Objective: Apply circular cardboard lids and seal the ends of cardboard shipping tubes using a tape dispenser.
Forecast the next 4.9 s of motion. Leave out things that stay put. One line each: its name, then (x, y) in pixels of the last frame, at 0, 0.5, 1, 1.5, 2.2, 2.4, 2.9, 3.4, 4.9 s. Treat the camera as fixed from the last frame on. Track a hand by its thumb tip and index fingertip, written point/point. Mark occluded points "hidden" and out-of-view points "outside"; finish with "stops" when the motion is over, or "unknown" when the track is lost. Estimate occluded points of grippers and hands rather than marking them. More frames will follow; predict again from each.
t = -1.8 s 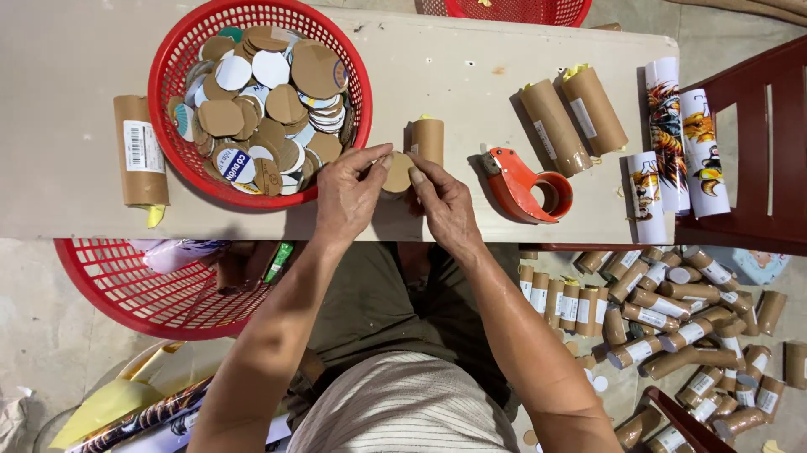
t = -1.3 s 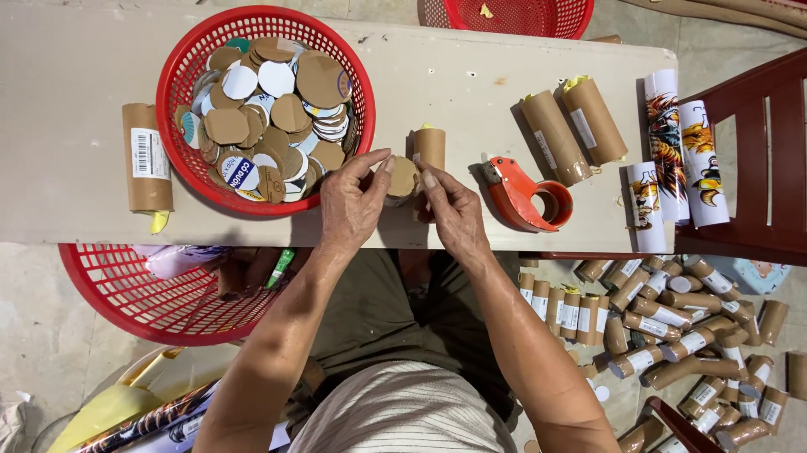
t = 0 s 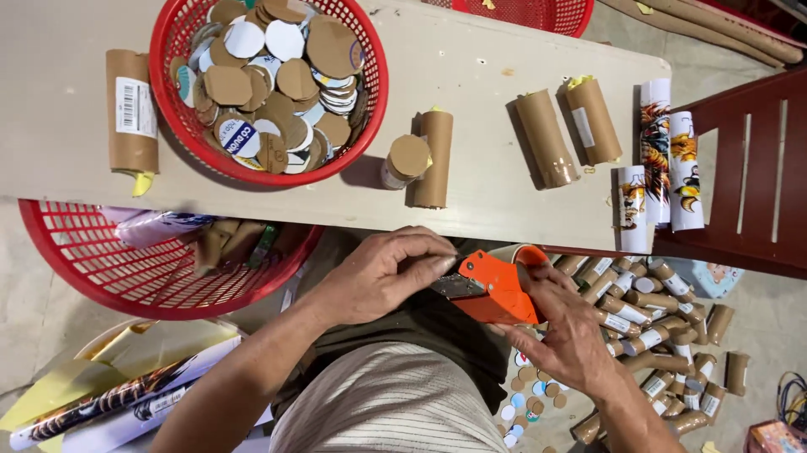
brown cardboard tube with barcode label: (401, 167) (401, 167) (401, 167) (401, 167) (401, 167) (400, 177) (379, 185) (403, 177) (395, 176)
round cardboard lid: (409, 155) (409, 155) (409, 155) (409, 155) (409, 155) (408, 169) (384, 174) (410, 169) (403, 169)
orange tape dispenser: (489, 284) (481, 281) (465, 248) (452, 238) (467, 217) (463, 214) (462, 203) (510, 267) (506, 222)
left hand: (442, 261)/(453, 259) (382, 120)/(382, 141) (394, 94)/(385, 111) (403, 123)/(394, 131) (375, 166)/(369, 149) (437, 210)/(399, 141) (401, 171)/(370, 125) (400, 204)/(425, 135) (380, 131)/(380, 143)
right hand: (497, 332)/(517, 277) (483, 297)/(486, 291) (469, 256)/(467, 270) (456, 243)/(461, 258) (465, 224)/(480, 250) (457, 221)/(482, 247) (458, 222)/(493, 212) (507, 275)/(538, 261) (511, 234)/(524, 242)

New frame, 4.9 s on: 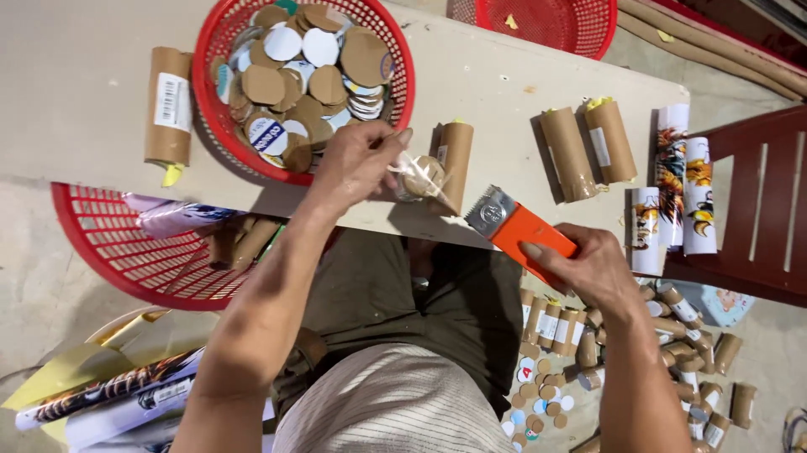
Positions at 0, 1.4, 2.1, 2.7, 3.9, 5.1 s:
brown cardboard tube with barcode label: (415, 182) (417, 182) (406, 186) (399, 203) (417, 175) (417, 175)
orange tape dispenser: (523, 235) (479, 209) (523, 284) (525, 316) (526, 320) (520, 316)
round cardboard lid with crease: (327, 86) (327, 86) (327, 86) (327, 86) (311, 90) (434, 170)
left hand: (405, 137)/(403, 149) (447, 176)/(421, 144) (437, 179)/(405, 155) (401, 236)/(364, 189) (321, 113)/(310, 80) (435, 194)/(428, 147)
right hand: (527, 247)/(538, 255) (474, 219)/(512, 234) (522, 294)/(549, 301) (527, 325)/(537, 339) (531, 328)/(536, 346) (525, 325)/(528, 334)

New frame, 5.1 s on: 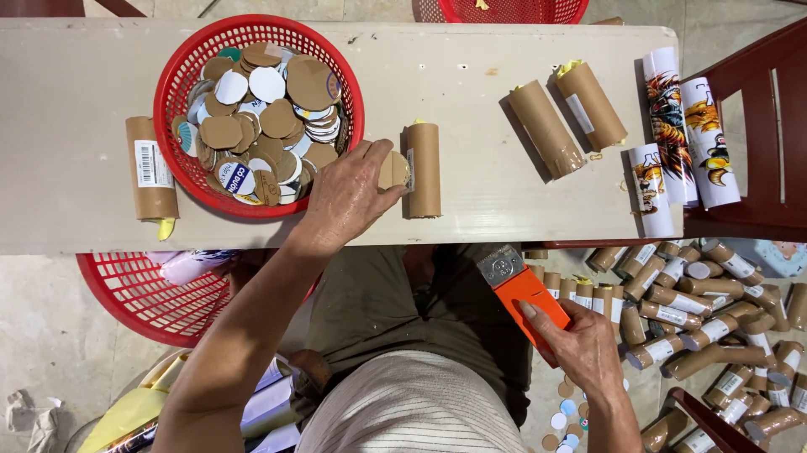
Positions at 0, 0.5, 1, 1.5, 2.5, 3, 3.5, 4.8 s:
orange tape dispenser: (523, 298) (519, 297) (484, 306) (464, 287) (462, 296) (472, 256) (448, 233) (501, 236)
left hand: (403, 192)/(386, 149) (403, 194)/(385, 145) (418, 243)/(439, 254) (394, 238)/(415, 241) (392, 233)/(409, 240) (358, 104)/(359, 111) (378, 133)/(376, 132) (407, 192)/(391, 156)
right hand: (526, 307)/(539, 315) (521, 305)/(533, 318) (490, 326)/(501, 300) (471, 313)/(490, 272) (468, 316)/(476, 307) (475, 270)/(483, 276) (448, 240)/(466, 259) (496, 252)/(525, 269)

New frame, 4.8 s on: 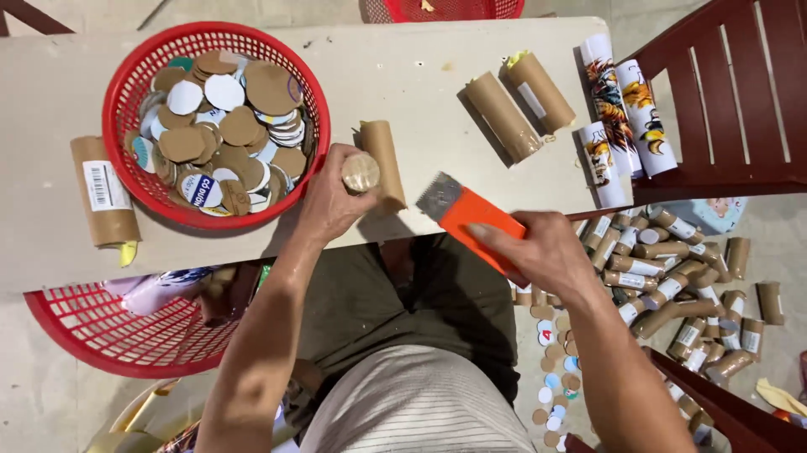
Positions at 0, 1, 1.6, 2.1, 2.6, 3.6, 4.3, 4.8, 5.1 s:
brown cardboard tube with barcode label: (357, 181) (407, 178) (407, 178) (407, 178) (415, 187) (420, 236) (477, 280) (583, 297) (688, 275)
orange tape dispenser: (474, 223) (498, 271) (483, 271) (487, 223) (473, 225) (493, 190) stops
round cardboard lid with crease: (361, 172) (416, 173) (416, 173) (416, 173) (419, 182) (426, 213) (463, 298) hidden hidden
brown cardboard tube with yellow stuffing: (383, 165) (383, 165) (383, 165) (383, 165) (383, 165) (383, 165) (383, 165) (383, 165) (399, 174)
left hand: (377, 191)/(357, 156) (401, 214)/(409, 204) (429, 228)/(438, 229) (383, 138)/(378, 144) (453, 203)/(416, 142) (451, 247)/(432, 220) (483, 332)/(473, 306) (446, 229)/(408, 194) (424, 159)/(368, 149)
right hand: (472, 238)/(500, 251) (512, 282)/(519, 279) (496, 287)/(501, 277) (493, 227)/(506, 241) (470, 226)/(493, 246) (482, 211)/(519, 176) (490, 246)/(490, 231) (618, 309)/(608, 305) (698, 283)/(698, 292)

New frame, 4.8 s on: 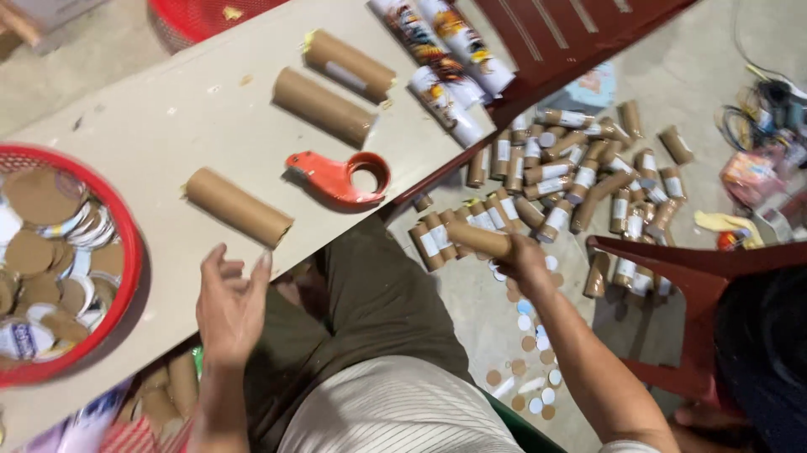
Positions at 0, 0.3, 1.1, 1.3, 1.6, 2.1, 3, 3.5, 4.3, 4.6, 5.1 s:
brown cardboard tube with barcode label: (480, 240) (563, 173) hidden hidden hidden hidden hidden hidden hidden hidden hidden
brown cardboard tube with yellow stuffing: (238, 208) (222, 225) (201, 215) (179, 215) (167, 220) (189, 207) (198, 236) (179, 234) (177, 233) (186, 229) (183, 227)
round cardboard lid: (30, 250) (30, 250) (30, 250) (30, 250) (30, 250) outside (195, 221) (176, 220) (173, 217) (184, 212) (191, 206)
left hand: (273, 266)/(224, 247) (223, 205)/(168, 219) (228, 226)/(175, 202) (212, 248)/(142, 205) (11, 296)/outside outside (216, 232)/(173, 205) (221, 242)/(154, 195) (163, 240)/(154, 213) (180, 231)/(172, 213) (181, 231)/(179, 205)
right hand: (509, 238)/(503, 237) (570, 177)/(577, 184) (236, 246)/(231, 189) (193, 238)/(166, 201) (190, 237)/(168, 201) (201, 236)/(212, 164) (208, 253)/(213, 204) (227, 259)/(227, 194) (194, 245)/(181, 187) (197, 231)/(191, 189) (205, 206)/(208, 183)

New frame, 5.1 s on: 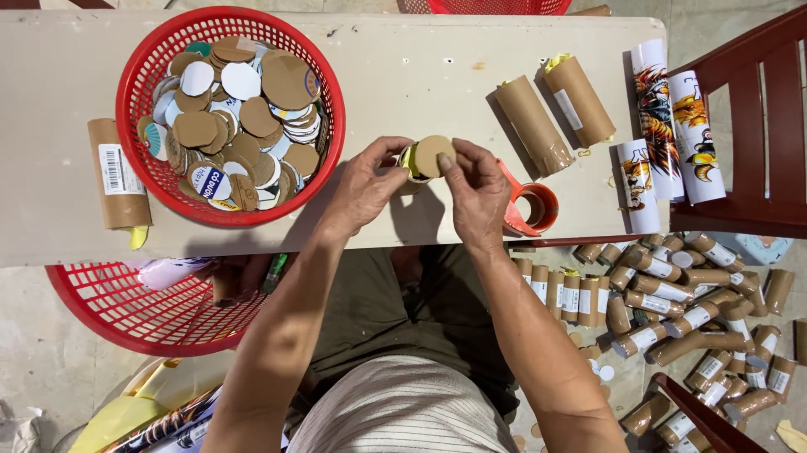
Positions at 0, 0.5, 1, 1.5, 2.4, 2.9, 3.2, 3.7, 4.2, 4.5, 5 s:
orange tape dispenser: (518, 203) (518, 203) (518, 203) (507, 195) (483, 296) (507, 245) (508, 239) (475, 209) (479, 184) (498, 225) (505, 283)
round cardboard lid: (434, 156) (432, 158) (420, 163) (423, 159) (423, 159) (423, 159) (423, 159) (422, 161) (424, 156) (424, 170) (426, 170)
left hand: (408, 170)/(414, 146) (410, 168)/(415, 145) (399, 165)/(412, 138) (368, 175)/(369, 146) (438, 258)/(435, 272) (392, 123)/(391, 138) (381, 105)/(380, 124) (398, 149)/(402, 147) (443, 171)/(414, 136) (425, 195)/(425, 141) (411, 224)/(418, 214)
right hand: (442, 162)/(451, 143) (442, 158)/(446, 145) (432, 161)/(437, 146) (489, 210)/(525, 183) (499, 345)/(510, 304) (511, 264)/(527, 258) (512, 248)/(523, 250) (474, 219)/(507, 231) (462, 209)/(511, 216) (488, 235)/(534, 238) (512, 299)/(526, 281)

